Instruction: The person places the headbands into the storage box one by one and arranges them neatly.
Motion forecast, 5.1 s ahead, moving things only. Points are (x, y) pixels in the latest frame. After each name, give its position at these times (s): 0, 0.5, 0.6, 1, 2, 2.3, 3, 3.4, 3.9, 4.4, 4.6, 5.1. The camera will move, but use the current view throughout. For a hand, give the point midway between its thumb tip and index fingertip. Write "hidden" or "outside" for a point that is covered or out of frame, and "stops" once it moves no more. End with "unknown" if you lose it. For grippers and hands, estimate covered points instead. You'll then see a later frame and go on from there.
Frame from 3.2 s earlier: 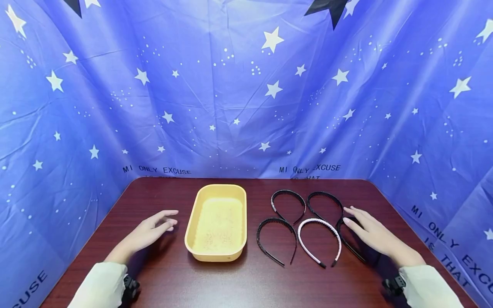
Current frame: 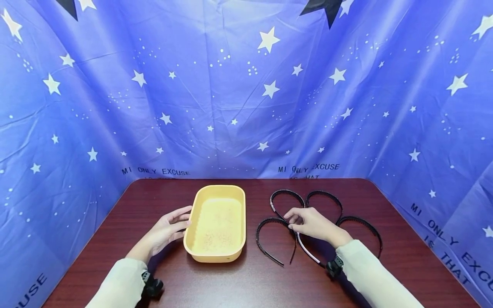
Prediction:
black toothed headband: (276, 240) (276, 239) (275, 239) (276, 239) (277, 237) (277, 235) (276, 227) (271, 222) (262, 221) (252, 222) (248, 223) (237, 220)
right hand: (291, 224) (288, 224) (288, 224) (289, 224) (290, 220) (290, 218) (289, 209) (284, 203) (275, 203) (264, 205) (261, 206) (250, 202)

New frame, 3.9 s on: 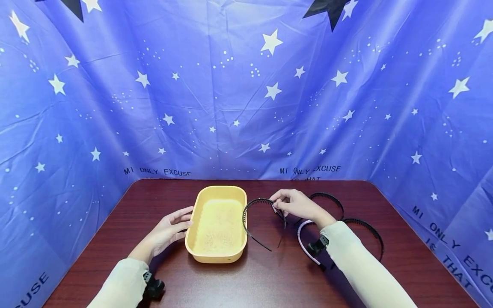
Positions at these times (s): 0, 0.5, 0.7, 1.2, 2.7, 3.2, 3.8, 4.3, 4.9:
black toothed headband: (263, 222) (253, 223) (250, 223) (239, 220) (219, 216) (216, 219) (216, 223) (217, 226) (218, 227)
right hand: (276, 204) (266, 206) (263, 207) (252, 203) (233, 200) (230, 204) (230, 206) stops

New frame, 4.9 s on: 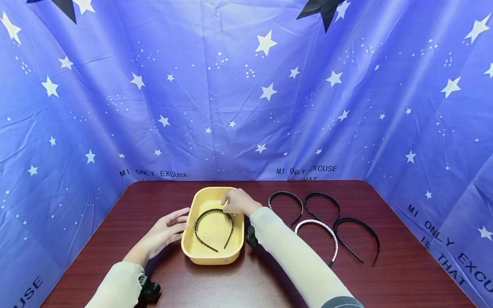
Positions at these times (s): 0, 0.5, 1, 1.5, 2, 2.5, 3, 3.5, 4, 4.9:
right hand: (227, 209) (225, 208) (225, 205) (225, 203) (225, 202) (229, 203) (241, 203) (251, 204) (264, 205) (290, 212)

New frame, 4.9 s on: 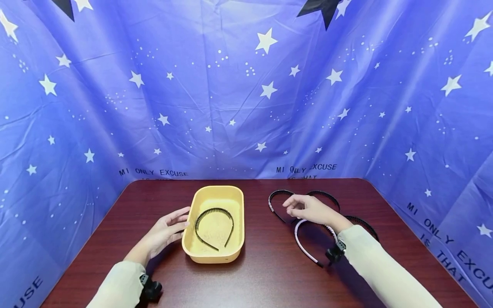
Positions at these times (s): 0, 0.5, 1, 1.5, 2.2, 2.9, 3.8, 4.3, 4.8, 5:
right hand: (290, 210) (305, 213) (319, 218) (330, 220) (334, 225) (331, 228) (331, 225) (330, 227) (329, 224) (328, 223)

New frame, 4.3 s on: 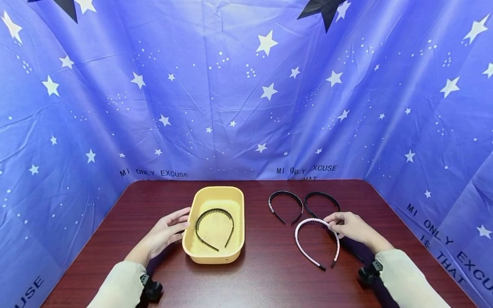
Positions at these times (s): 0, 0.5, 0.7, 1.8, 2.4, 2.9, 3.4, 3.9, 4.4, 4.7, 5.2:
white headband with black tips: (317, 241) (316, 240) (314, 238) (295, 230) (284, 227) (274, 225) (264, 224) (252, 223) (242, 225) (237, 225) (228, 224)
right hand: (330, 227) (329, 224) (328, 223) (310, 215) (299, 213) (289, 211) (279, 209) (267, 208) (257, 209) (253, 209) (244, 208)

